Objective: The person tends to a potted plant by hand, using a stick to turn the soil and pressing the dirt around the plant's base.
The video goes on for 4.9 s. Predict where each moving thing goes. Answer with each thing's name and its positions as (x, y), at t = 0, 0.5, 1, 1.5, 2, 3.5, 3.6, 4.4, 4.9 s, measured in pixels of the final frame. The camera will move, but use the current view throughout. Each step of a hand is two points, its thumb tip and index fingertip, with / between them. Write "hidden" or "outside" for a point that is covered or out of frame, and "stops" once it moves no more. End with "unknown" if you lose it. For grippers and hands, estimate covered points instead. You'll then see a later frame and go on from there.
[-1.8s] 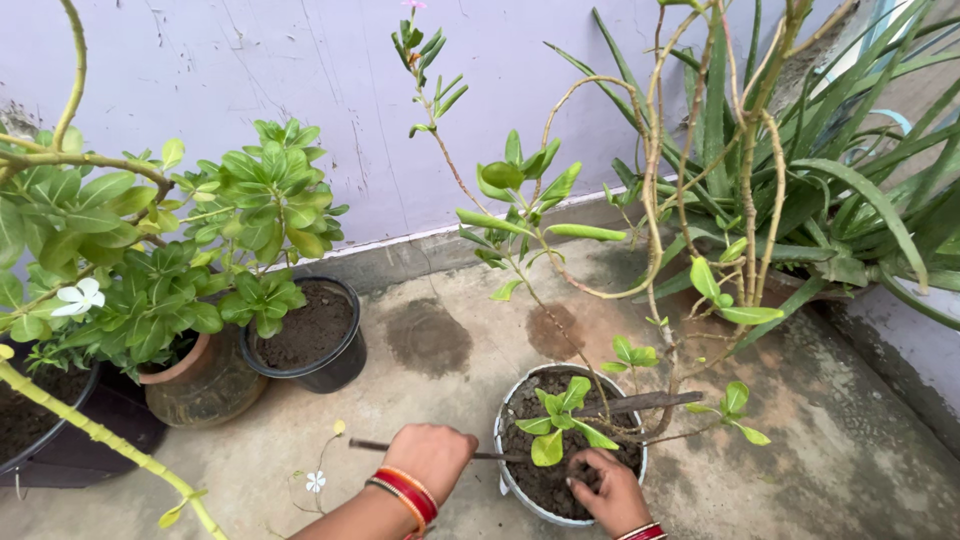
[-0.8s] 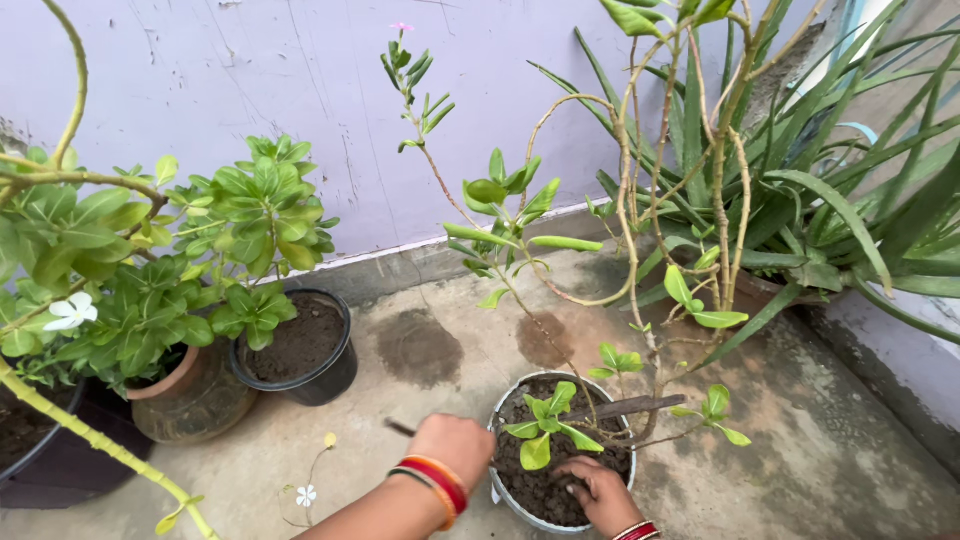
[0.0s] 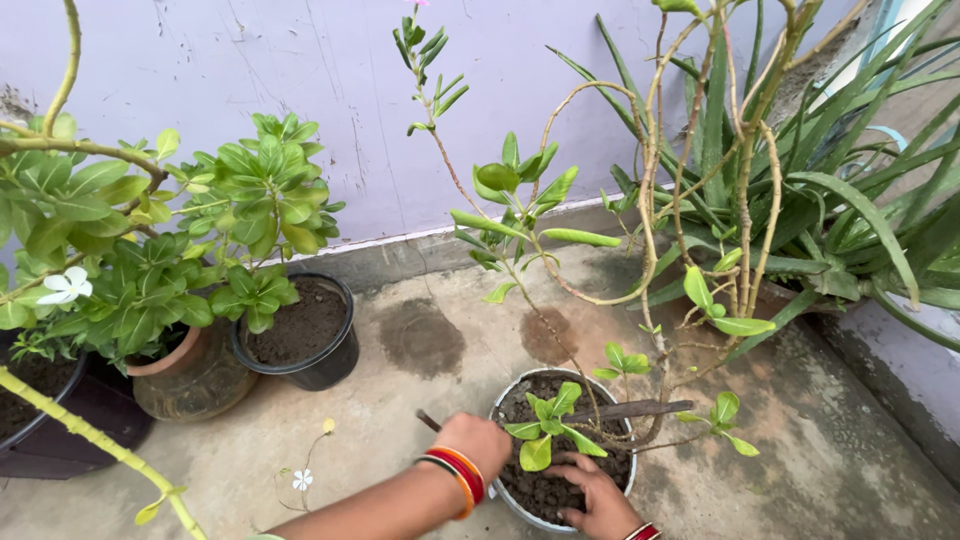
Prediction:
thin dark stick: (480, 456) (447, 463) (432, 458) (478, 435) (464, 454) (486, 460) (475, 456) (467, 464) (461, 489)
left hand: (490, 452)/(486, 457) (461, 468)/(462, 467) (446, 463)/(447, 467) (480, 448)/(472, 454) (479, 466)/(470, 473) (505, 468)/(499, 473) (495, 463)/(491, 469) (479, 473)/(478, 480) (486, 506)/(490, 502)
right hand: (566, 518)/(545, 476) (537, 492)/(538, 467) (549, 476)/(559, 464) (552, 477)/(561, 479) (542, 499)/(539, 453) (559, 483)/(565, 455) (559, 482)/(564, 458) (582, 484)/(565, 452) (578, 524)/(561, 499)

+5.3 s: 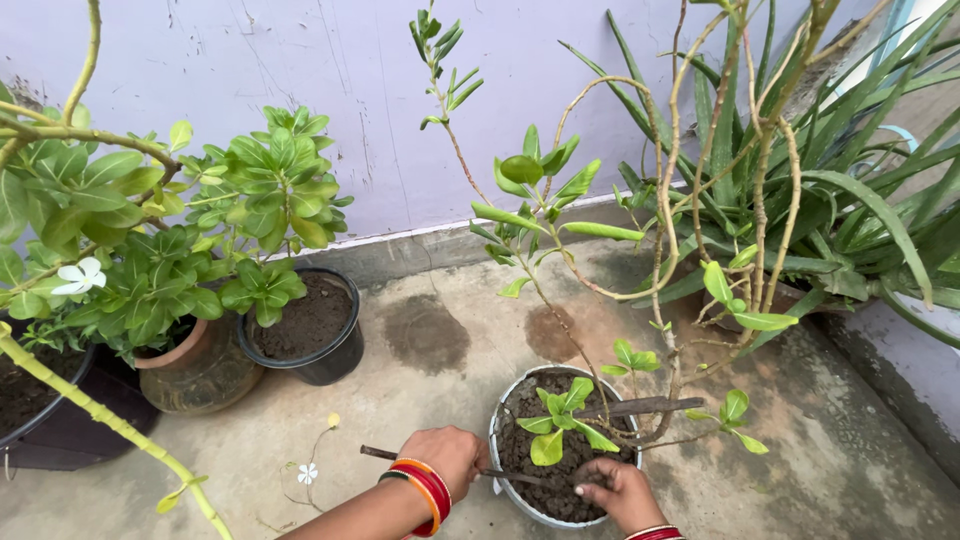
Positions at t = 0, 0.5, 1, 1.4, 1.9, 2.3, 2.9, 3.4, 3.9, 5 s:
thin dark stick: (454, 467) (467, 476) (494, 475) (500, 469) (501, 466) (499, 467) (505, 469) (493, 471) (478, 465) (425, 463)
left hand: (467, 472)/(475, 475) (482, 483)/(481, 489) (506, 482)/(503, 485) (509, 477)/(507, 473) (511, 475)/(509, 472) (508, 477)/(508, 470) (513, 478)/(510, 473) (503, 479)/(499, 483) (494, 472)/(493, 477) (480, 464)/(473, 471)
right hand: (581, 492)/(578, 480) (575, 497)/(596, 492) (577, 505)/(578, 484) (571, 502)/(553, 493) (577, 476)/(581, 462) (576, 479)/(581, 460) (565, 514)/(595, 500) (585, 511)/(585, 497) (580, 495)/(587, 482) (590, 445)/(600, 433)

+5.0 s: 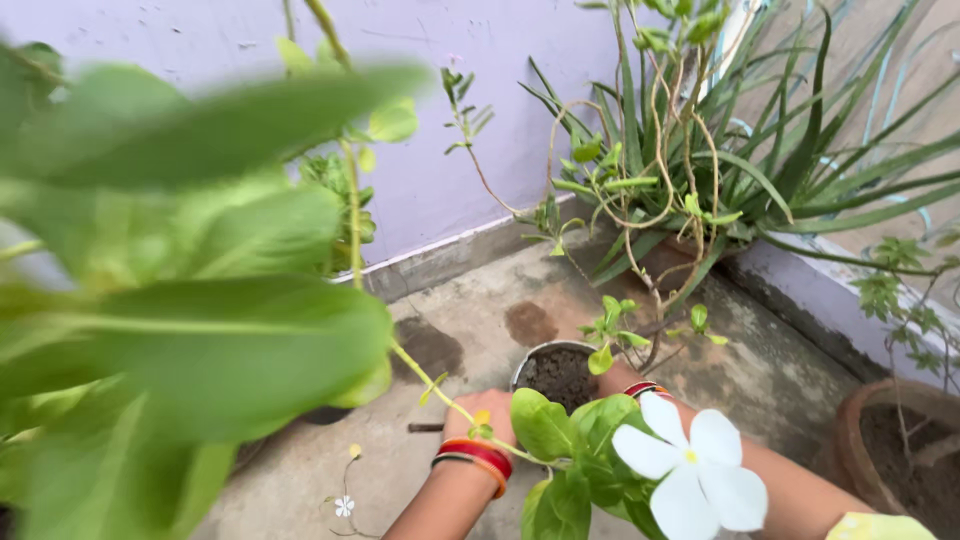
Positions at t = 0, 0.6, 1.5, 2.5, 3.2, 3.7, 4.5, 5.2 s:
thin dark stick: (473, 429) (482, 453) (506, 433) (499, 481) (476, 458) stops
white pot with leggy plant: (566, 396) (559, 422) (573, 402) (563, 410) stops
left hand: (517, 415)/(511, 424) (509, 453)/(505, 465) (530, 419)/(527, 427) (508, 480)/(511, 477) (492, 459)/(493, 453) (493, 461)/(494, 454) (498, 462)/(499, 458) (495, 455)/(499, 452)
right hand: (586, 395)/(591, 385) (606, 447)/(595, 436) (622, 446)/(607, 425) (591, 448)/(577, 424) (582, 422)/(575, 414) (582, 433)/(575, 421) (578, 427)/(570, 419) (587, 433)/(590, 422)

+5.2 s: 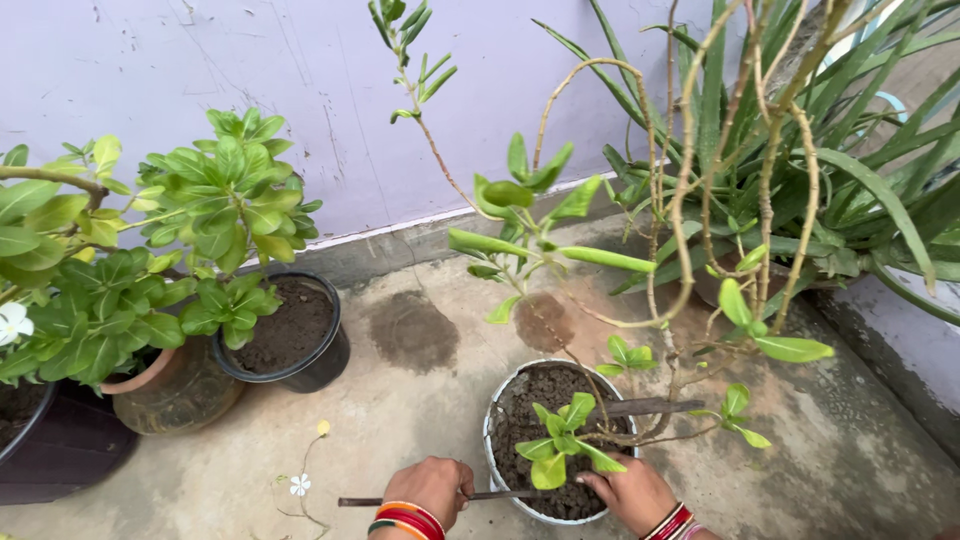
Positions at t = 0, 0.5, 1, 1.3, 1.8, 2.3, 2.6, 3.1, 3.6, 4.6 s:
thin dark stick: (441, 498) (487, 517) (455, 511) (443, 505) (479, 519) (483, 518) (482, 514) (471, 513) (455, 496) (448, 491)
left hand: (458, 498)/(464, 496) (504, 516)/(509, 512) (479, 506)/(486, 508) (462, 494)/(468, 496) (502, 510)/(501, 517) (504, 510)/(501, 512) (505, 508)/(502, 510) (500, 503)/(498, 506) (474, 478)/(474, 485) (472, 472)/(473, 480)
right hand: (586, 481)/(593, 466) (611, 495)/(593, 475) (594, 481)/(594, 461) (592, 484)/(591, 461) (585, 478)/(582, 463) (586, 464)/(590, 463) (596, 459)/(585, 448) (581, 469)/(585, 464) (584, 462)/(583, 459) (575, 502)/(563, 453)

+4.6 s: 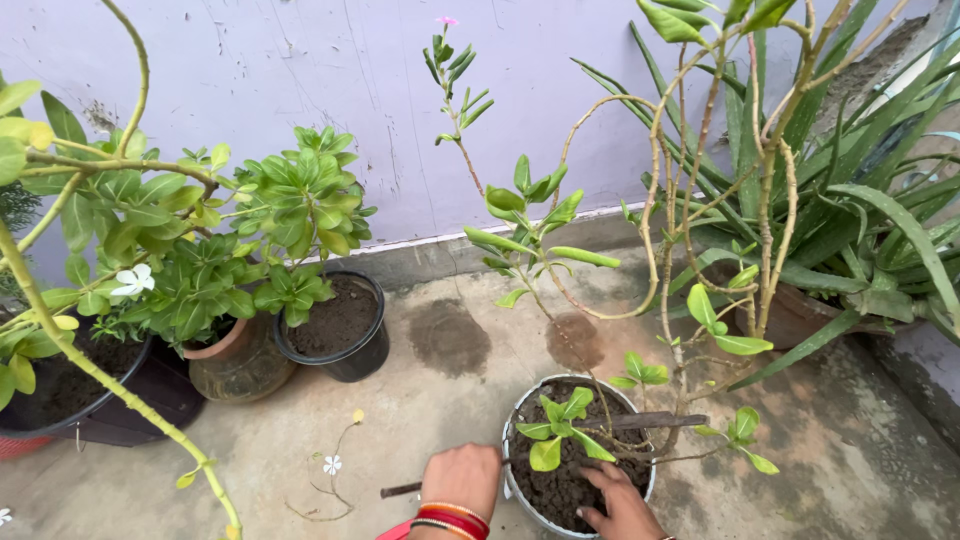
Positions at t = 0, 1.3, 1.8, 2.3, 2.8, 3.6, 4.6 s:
thin dark stick: (461, 480) (453, 480) (483, 506) (458, 475) (459, 494) (450, 470) (454, 474)
left hand: (484, 465)/(484, 474) (475, 476)/(483, 474) (500, 495)/(503, 501) (478, 466)/(478, 477) (475, 480)/(476, 487) (467, 462)/(473, 470) (473, 466)/(477, 473)
right hand: (583, 515)/(576, 466) (581, 494)/(579, 470) (584, 489)/(584, 476) (601, 492)/(582, 472) (578, 524)/(550, 470) (583, 495)/(574, 463) (582, 495)/(575, 462)

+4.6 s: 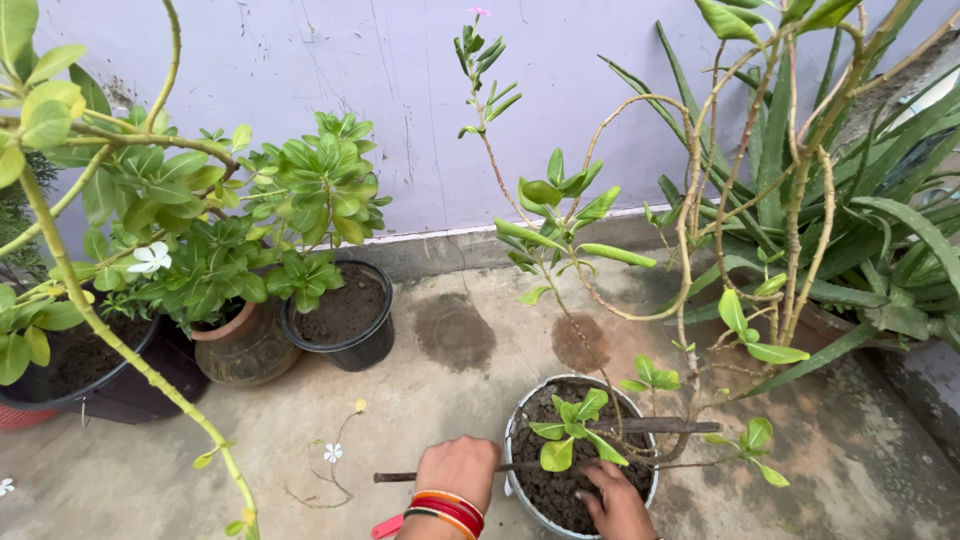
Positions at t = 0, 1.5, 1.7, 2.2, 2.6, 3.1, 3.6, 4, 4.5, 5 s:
thin dark stick: (461, 471) (460, 472) (460, 471) (461, 473) (496, 506) (476, 454) (507, 453) (474, 472) (451, 471) (452, 471)
left hand: (479, 463)/(483, 471) (481, 465)/(486, 474) (484, 465)/(489, 474) (488, 467)/(496, 473) (510, 495)/(507, 499) (493, 444)/(492, 453) (519, 475)/(520, 458) (492, 468)/(493, 468) (475, 470)/(487, 475) (474, 470)/(486, 472)
right hand: (586, 498)/(580, 464) (576, 495)/(586, 482) (588, 496)/(578, 481) (586, 498)/(586, 489) (589, 482)/(586, 469) (587, 524)/(565, 475) (584, 535)/(556, 473) (581, 531)/(559, 474) (575, 495)/(572, 480) (585, 487)/(574, 466)

